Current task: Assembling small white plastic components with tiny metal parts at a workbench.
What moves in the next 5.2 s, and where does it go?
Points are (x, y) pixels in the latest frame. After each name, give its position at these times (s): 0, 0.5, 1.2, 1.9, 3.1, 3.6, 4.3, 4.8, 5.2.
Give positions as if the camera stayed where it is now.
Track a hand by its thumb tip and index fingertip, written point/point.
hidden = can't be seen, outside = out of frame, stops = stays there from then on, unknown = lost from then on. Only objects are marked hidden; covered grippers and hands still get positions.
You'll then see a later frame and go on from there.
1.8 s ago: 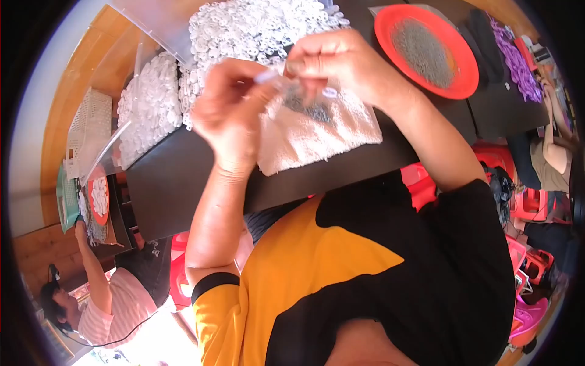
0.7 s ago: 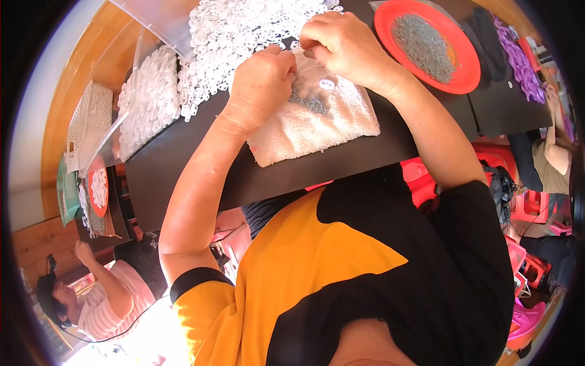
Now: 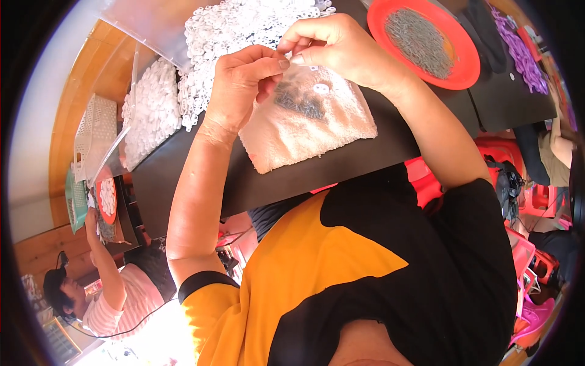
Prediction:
white oval plastic piece: hidden hidden hidden hidden (294, 43) (292, 52) (278, 48) stops
left hand: (281, 61)/(283, 67) (269, 58)/(278, 67) (316, 63)/(307, 63) (301, 65)/(300, 61) (289, 52)/(289, 45) (290, 53)/(285, 53) (271, 48)/(275, 50) stops
right hand: (296, 54)/(289, 52) (289, 55)/(289, 54) (306, 12)/(308, 15) (303, 20)/(305, 21) (302, 29)/(296, 29) (299, 42)/(290, 45) (284, 43)/(286, 47) (290, 45)/(291, 42) (293, 48)/(292, 44)

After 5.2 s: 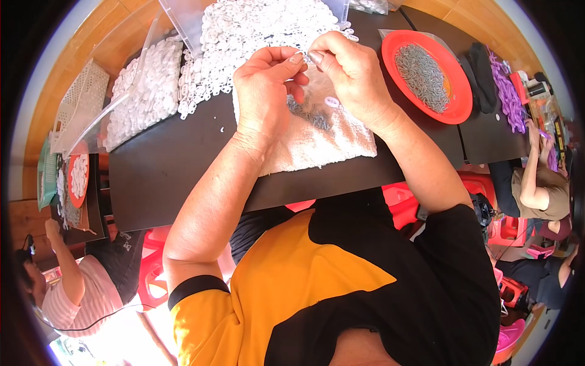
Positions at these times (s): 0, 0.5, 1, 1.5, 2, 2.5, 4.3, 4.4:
white oval plastic piece: (304, 57) (298, 58) (303, 58) (302, 62) (297, 69) (297, 60) stops
left hand: (297, 54)/(298, 57) (297, 60)/(297, 62) (299, 61)/(299, 60) (298, 67)/(296, 65) (295, 68)/(294, 68) (293, 62)/(292, 61) (297, 65)/(296, 67) (297, 65)/(296, 68)
right hand: (317, 57)/(317, 53) (314, 63)/(311, 60) (316, 60)/(314, 57) (315, 68)/(312, 63) (311, 71)/(303, 68) (314, 66)/(309, 62) stops

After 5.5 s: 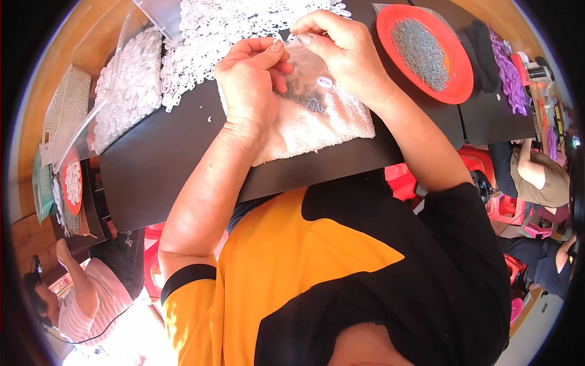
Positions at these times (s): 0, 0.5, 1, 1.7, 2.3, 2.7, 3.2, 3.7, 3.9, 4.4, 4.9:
white oval plastic piece: (324, 82) (324, 82) (324, 82) (324, 82) hidden hidden hidden (301, 34) (304, 37) hidden hidden
white oval plastic piece: (278, 39) (283, 39) (283, 44) (285, 38) (287, 33) (282, 34) (286, 36) (295, 41) hidden hidden hidden
left hand: (278, 42)/(278, 45) (281, 41)/(282, 44) (283, 45)/(284, 48) (274, 36)/(277, 38) (284, 37)/(285, 37) (278, 37)/(282, 40) (283, 38)/(284, 41) (313, 46)/(303, 23) (318, 52)/(309, 29) (306, 34)/(308, 42) (297, 43)/(298, 47)
right hand: (303, 38)/(298, 33) (300, 40)/(298, 34) (289, 42)/(291, 51) (329, 62)/(334, 59) (314, 23)/(309, 24) (304, 24)/(295, 24) (297, 30)/(289, 29) (316, 26)/(303, 10) (317, 28)/(303, 13) (321, 22)/(311, 11) (305, 47)/(290, 30)

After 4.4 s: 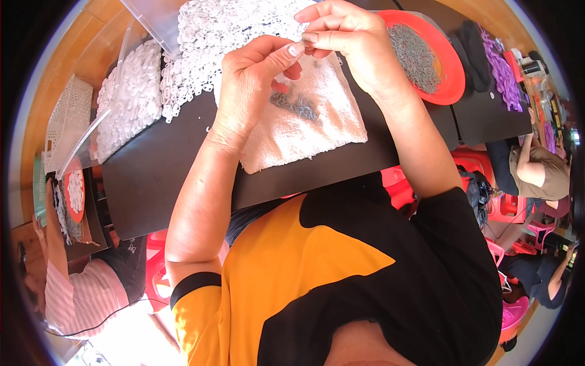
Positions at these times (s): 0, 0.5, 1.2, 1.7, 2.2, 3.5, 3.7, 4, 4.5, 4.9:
white oval plastic piece: hidden hidden hidden hidden hidden (281, 76) (282, 74) (283, 69) (284, 62) (286, 57)
small metal pin: hidden hidden hidden hidden (366, 27) (301, 50) (304, 44) (301, 47) (304, 50) (299, 54)
left hand: (297, 45)/(301, 52) (289, 54)/(291, 58) (283, 63)/(285, 60) (284, 62)/(284, 60) (281, 59)/(281, 57) (287, 57)/(281, 59) (296, 69)/(291, 65) (282, 77)/(283, 71) (278, 69)/(277, 69) (277, 56)/(283, 54)
right hand: (311, 33)/(302, 23) (298, 57)/(283, 42) (417, 28)/(412, 18) (417, 27)/(411, 16) (376, 31)/(372, 21) (313, 49)/(311, 43) (315, 42)/(317, 41) (313, 44)/(317, 43) (319, 45)/(321, 42) (314, 47)/(316, 44)

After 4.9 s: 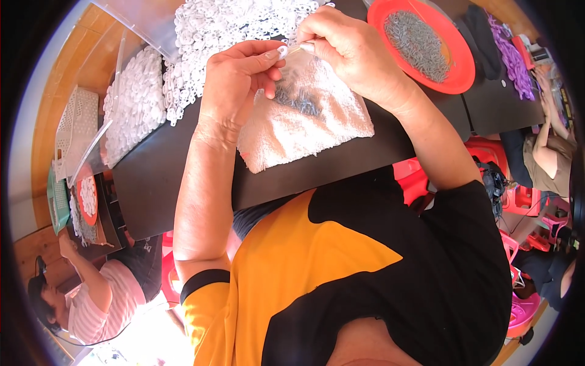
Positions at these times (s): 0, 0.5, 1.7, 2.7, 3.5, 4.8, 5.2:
white oval plastic piece: (282, 52) (282, 51) (286, 53) (276, 51) (258, 79) hidden hidden
left hand: (274, 52)/(280, 49) (274, 51)/(281, 49) (279, 52)/(285, 51) (269, 51)/(273, 48) (254, 69)/(260, 66) (276, 68)/(271, 64) (274, 68)/(274, 65)
right hand: (310, 40)/(312, 37) (309, 43)/(307, 39) (307, 45)/(310, 44) (312, 50)/(314, 47) (310, 69)/(306, 66) (294, 40)/(290, 35) (283, 35)/(280, 31)

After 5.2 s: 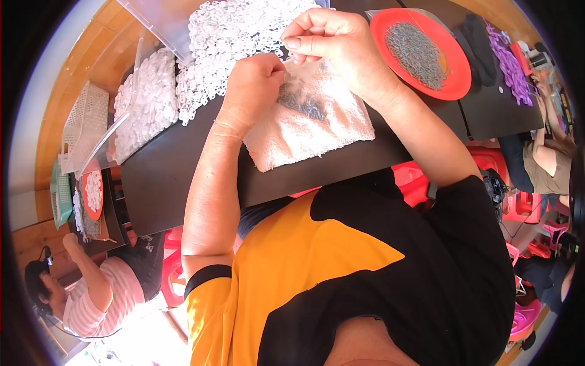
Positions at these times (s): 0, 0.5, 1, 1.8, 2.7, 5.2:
left hand: (282, 76)/(282, 73) (280, 56)/(284, 53) (284, 55)/(289, 56) (280, 53)/(282, 55) (278, 57)/(279, 58) (285, 62)/(288, 66)
right hand: (292, 44)/(289, 41) (290, 53)/(292, 49) (295, 47)/(295, 44) (298, 50)/(297, 47) (299, 56)/(292, 53) (301, 62)/(295, 59)

